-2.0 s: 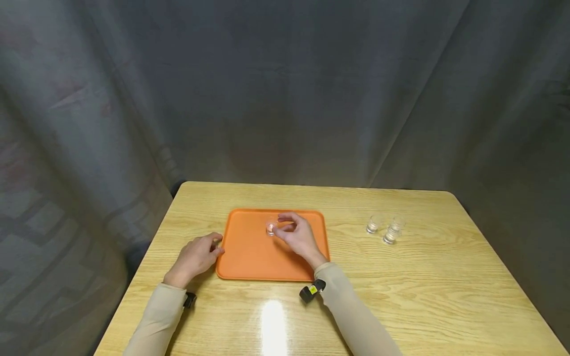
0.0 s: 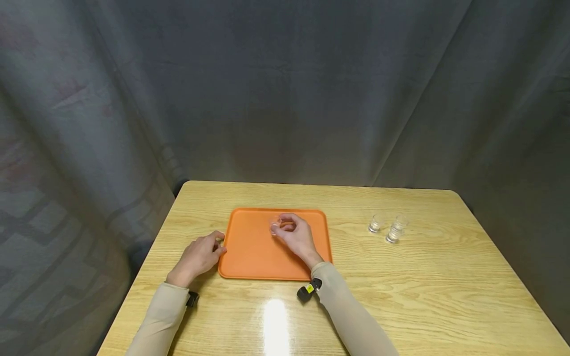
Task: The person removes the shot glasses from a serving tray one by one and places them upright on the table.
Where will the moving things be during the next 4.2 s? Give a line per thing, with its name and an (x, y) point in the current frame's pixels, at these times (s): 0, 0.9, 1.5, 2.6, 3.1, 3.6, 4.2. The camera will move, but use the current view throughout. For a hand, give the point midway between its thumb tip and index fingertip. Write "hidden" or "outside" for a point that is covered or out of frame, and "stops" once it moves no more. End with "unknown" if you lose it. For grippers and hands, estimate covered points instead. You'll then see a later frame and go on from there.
clear shot glass: (275, 226) (290, 224) (312, 221) (348, 224) (361, 226) (366, 228) (371, 230)
right hand: (277, 224) (293, 221) (317, 216) (356, 221) (369, 223) (375, 226) (379, 228)

